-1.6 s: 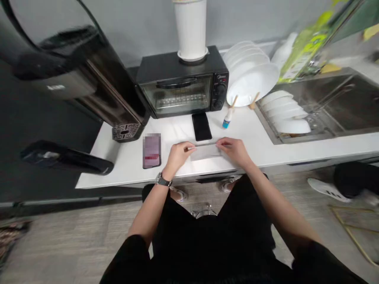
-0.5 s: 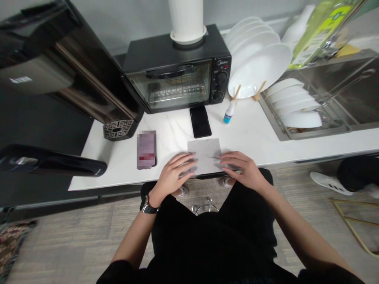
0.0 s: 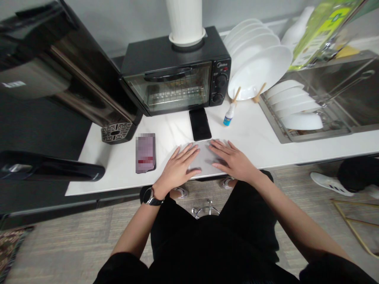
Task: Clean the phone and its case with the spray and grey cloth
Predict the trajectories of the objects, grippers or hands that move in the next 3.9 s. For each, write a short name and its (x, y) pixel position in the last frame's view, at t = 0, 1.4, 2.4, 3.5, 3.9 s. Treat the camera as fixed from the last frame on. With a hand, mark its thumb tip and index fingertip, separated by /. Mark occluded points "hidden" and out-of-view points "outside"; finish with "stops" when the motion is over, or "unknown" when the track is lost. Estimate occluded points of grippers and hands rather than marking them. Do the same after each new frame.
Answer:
small white and blue spray bottle: (229, 115) (229, 115) (229, 115) (227, 119) (227, 155)
left hand: (201, 170)/(201, 150) (200, 174)/(198, 147) (197, 167)/(202, 152) (214, 165)/(219, 145) (224, 151)/(217, 149)
right hand: (212, 166)/(207, 146) (210, 167)/(208, 143) (213, 160)/(206, 144) (223, 120)/(223, 115) (220, 159)/(217, 155)

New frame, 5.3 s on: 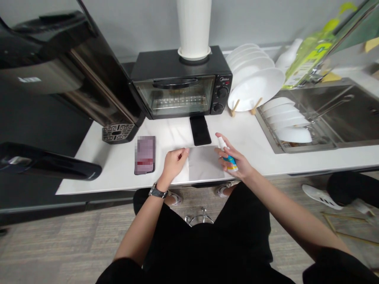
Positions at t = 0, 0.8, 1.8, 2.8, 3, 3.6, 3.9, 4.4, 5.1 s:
small white and blue spray bottle: (229, 157) (216, 157) (212, 152) (218, 169) (220, 161) (224, 115) stops
left hand: (188, 150)/(181, 161) (189, 150)/(183, 161) (189, 150)/(182, 161) (217, 164)/(208, 164) (221, 159)/(216, 156) (224, 112)/(221, 114) (222, 113)/(220, 113) (199, 151)/(201, 141) (199, 187)/(203, 168)
right hand: (224, 148)/(215, 134) (211, 158)/(202, 150) (214, 154)/(201, 149) (214, 170)/(204, 159) (216, 164)/(210, 150) (218, 116)/(221, 103) (218, 117)/(219, 105) (226, 137)/(233, 120) (217, 185)/(212, 169)

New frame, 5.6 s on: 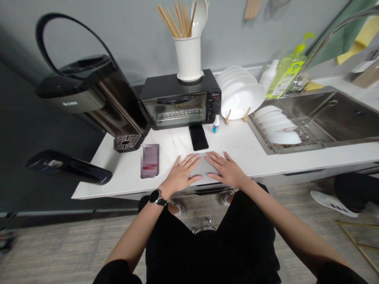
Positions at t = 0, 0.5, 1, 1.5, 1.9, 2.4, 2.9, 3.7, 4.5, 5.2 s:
black smartphone: (198, 137) (198, 137) (194, 137) (205, 141) (204, 143) (203, 144) (203, 145) (202, 141) (203, 140) (196, 136)
translucent black-edged phone case: hidden hidden (193, 139) (204, 143) (204, 146) (203, 146) (203, 147) (202, 144) (204, 143) (201, 145)
left hand: (201, 178)/(202, 159) (206, 157)/(207, 145) (194, 150)/(189, 141) (203, 149)/(201, 134) (201, 153)/(202, 136) (201, 156)/(201, 135) (202, 156)/(202, 135) (202, 153)/(200, 131) (205, 153)/(201, 131) unknown
right hand: (209, 177)/(205, 158) (209, 150)/(206, 139) (212, 148)/(209, 142) (218, 142)/(215, 140) (215, 133)/(208, 136) (209, 129)/(202, 137) (210, 130)/(204, 138) (213, 139)/(207, 139) (215, 137)/(215, 135) (213, 140)/(211, 139)

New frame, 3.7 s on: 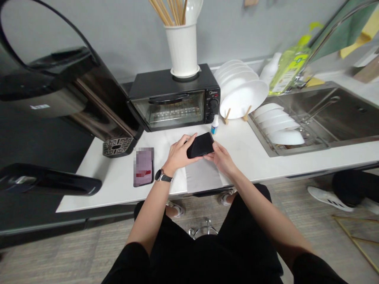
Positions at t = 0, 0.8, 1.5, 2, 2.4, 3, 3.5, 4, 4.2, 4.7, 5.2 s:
grey cleaning cloth: (203, 176) (203, 176) (203, 176) (203, 176) (203, 176) (203, 176) (203, 176) (203, 176) (203, 176) (210, 174) (227, 161)
black smartphone: (200, 146) (201, 145) (194, 140) (189, 137) (198, 142) (192, 146) stops
translucent black-edged phone case: (201, 148) (203, 147) (199, 148) (210, 152) (212, 157) (212, 161) (206, 174) (204, 175) (203, 175) (189, 173) (191, 174)
right hand: (213, 143)/(206, 142) (214, 140)/(214, 138) (212, 144)/(210, 142) (226, 144)/(222, 142) (224, 145)/(223, 137) (223, 146)/(219, 139) (207, 152)/(202, 145) (205, 153)/(200, 147) (204, 153)/(200, 147) (208, 162)/(210, 152) (237, 150)/(238, 155)

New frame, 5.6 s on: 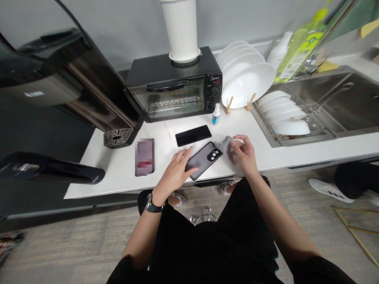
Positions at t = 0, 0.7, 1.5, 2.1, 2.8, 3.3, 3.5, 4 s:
grey cleaning cloth: (229, 148) (213, 145) (192, 157) (215, 153) (207, 151) (192, 166) (196, 166) (220, 155)
left hand: (197, 171)/(194, 148) (197, 173)/(187, 146) (193, 173)/(186, 147) (197, 174)/(190, 148) (197, 174)/(193, 149) stops
right hand: (231, 141)/(234, 140) (213, 153)/(208, 152) (188, 174)/(184, 166) (217, 169)/(212, 163) (199, 163)/(203, 154) (190, 180)/(189, 173) (199, 179)/(196, 172) (218, 169)/(216, 157)

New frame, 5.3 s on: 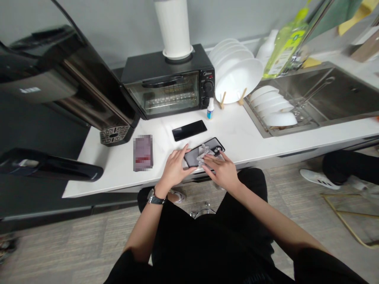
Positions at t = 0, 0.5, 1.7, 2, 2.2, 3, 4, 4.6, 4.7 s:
grey cleaning cloth: (205, 155) (213, 145) (202, 157) (212, 152) (214, 148) (192, 155) (213, 147) (193, 152) (189, 157)
right hand: (204, 166)/(200, 161) (209, 154)/(209, 145) (205, 166)/(201, 162) (216, 160)/(212, 155) (215, 161)/(214, 151) (185, 167)/(187, 159) (214, 160)/(212, 149) (188, 162)/(192, 151) (182, 170)/(187, 161)

